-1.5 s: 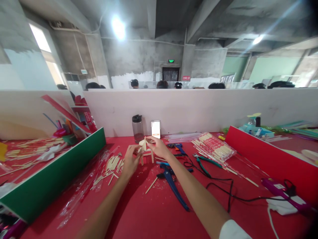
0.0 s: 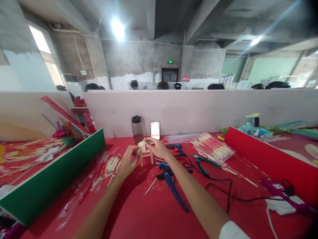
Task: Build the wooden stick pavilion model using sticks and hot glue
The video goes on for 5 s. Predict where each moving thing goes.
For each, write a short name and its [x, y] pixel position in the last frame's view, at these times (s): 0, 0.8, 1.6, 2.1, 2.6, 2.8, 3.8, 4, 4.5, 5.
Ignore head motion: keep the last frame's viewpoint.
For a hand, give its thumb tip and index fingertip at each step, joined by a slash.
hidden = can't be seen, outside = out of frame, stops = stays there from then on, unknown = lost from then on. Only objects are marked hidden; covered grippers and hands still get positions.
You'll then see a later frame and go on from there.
blue hot glue gun: [177, 148] [177, 148] [177, 148] [177, 148] [177, 148] [177, 148] [180, 138] [182, 134] [185, 137] [164, 151]
short wooden stick: [140, 149] hidden hidden [133, 144] [135, 147] [134, 146] [136, 145] [137, 145] [139, 144] [141, 144]
left hand: [140, 153]/[140, 150] [140, 153]/[141, 147] [140, 154]/[143, 150] [132, 146]/[133, 146] [136, 147]/[134, 150] [134, 148]/[132, 149] [136, 148]/[137, 145] [136, 148]/[138, 145] [137, 148]/[138, 144] [139, 149]/[141, 146]
right hand: [147, 145]/[143, 140] [148, 145]/[144, 140] [147, 145]/[144, 140] [148, 145]/[144, 140] [154, 140]/[150, 137] [169, 141]/[166, 141] [181, 145]/[182, 140] [183, 143]/[183, 141] [184, 139]/[180, 144] [162, 153]/[161, 156]

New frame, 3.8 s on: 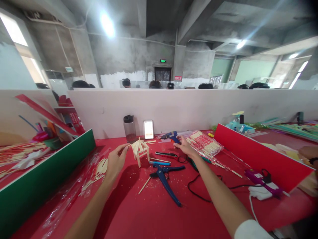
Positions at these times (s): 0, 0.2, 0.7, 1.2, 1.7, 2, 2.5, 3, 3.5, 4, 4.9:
blue hot glue gun: [172, 137] [174, 132] [176, 135] [156, 150] [154, 152] [154, 152] [154, 151] [153, 153] [153, 156] stops
right hand: [174, 143]/[175, 138] [175, 141]/[175, 139] [176, 137]/[173, 143] [155, 152]/[154, 155] [152, 153]/[153, 155] [151, 153]/[153, 154] [152, 153]/[155, 155] [152, 155]/[156, 156] [153, 158]/[156, 158] [151, 160]/[155, 160] [153, 161]/[156, 161]

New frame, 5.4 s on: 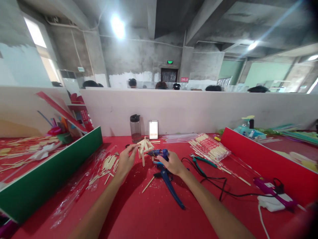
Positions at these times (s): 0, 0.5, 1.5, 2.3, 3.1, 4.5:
blue hot glue gun: [161, 154] [175, 145] [178, 143] [173, 145] [173, 149] [175, 149]
short wooden stick: [139, 145] [138, 145] [138, 145] [137, 144] [137, 146] [147, 149]
left hand: [137, 148]/[140, 146] [137, 148]/[140, 146] [137, 148]/[140, 145] [136, 146]/[139, 144] [136, 149]/[137, 147] [145, 157]/[150, 154]
right hand: [159, 156]/[159, 158] [177, 150]/[171, 153] [181, 149]/[179, 149] [175, 152]/[178, 148] [175, 154]/[178, 150] [148, 148]/[148, 150]

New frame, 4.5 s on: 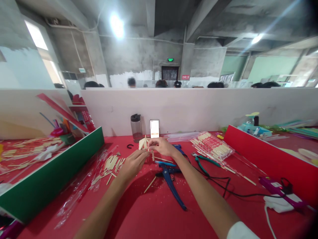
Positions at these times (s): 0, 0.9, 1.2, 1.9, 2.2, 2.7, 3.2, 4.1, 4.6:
short wooden stick: [148, 149] [144, 144] stops
left hand: [146, 157]/[151, 154] [141, 152]/[143, 152] [142, 152]/[143, 152] [141, 150]/[142, 150] [141, 150]/[140, 149] stops
right hand: [149, 148]/[149, 150] [146, 138]/[143, 137] stops

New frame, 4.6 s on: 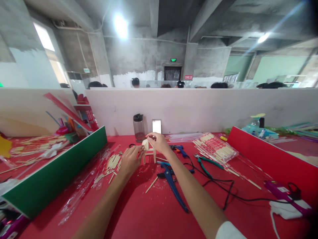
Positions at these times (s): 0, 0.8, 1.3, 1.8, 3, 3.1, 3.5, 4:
left hand: [143, 152]/[143, 148] [138, 149]/[140, 146] [133, 146]/[134, 148] [134, 149]/[134, 152] [134, 158]/[135, 161] [134, 157]/[135, 161] [135, 161]/[137, 162] [134, 163]/[136, 166]
right hand: [149, 138]/[146, 138] [149, 138]/[146, 138] [149, 138]/[146, 138] [149, 137]/[145, 136] [168, 151]/[166, 150] [168, 154]/[167, 154] [167, 160]/[165, 160] [162, 175]/[163, 171]

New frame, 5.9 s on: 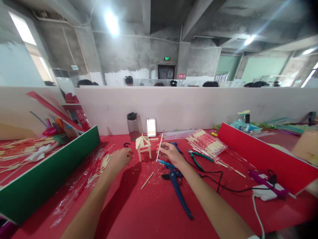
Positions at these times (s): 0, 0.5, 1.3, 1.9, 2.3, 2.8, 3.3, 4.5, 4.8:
long wooden stick: [160, 147] [144, 163] [149, 159] [149, 162] [142, 161] stops
right hand: [159, 149]/[159, 148] [144, 164]/[143, 166] [157, 149]/[156, 147] [154, 152]/[153, 147] [155, 152]/[155, 150] [155, 153]/[155, 152] [155, 153]/[154, 152] [174, 141]/[173, 141] [173, 147]/[172, 146]

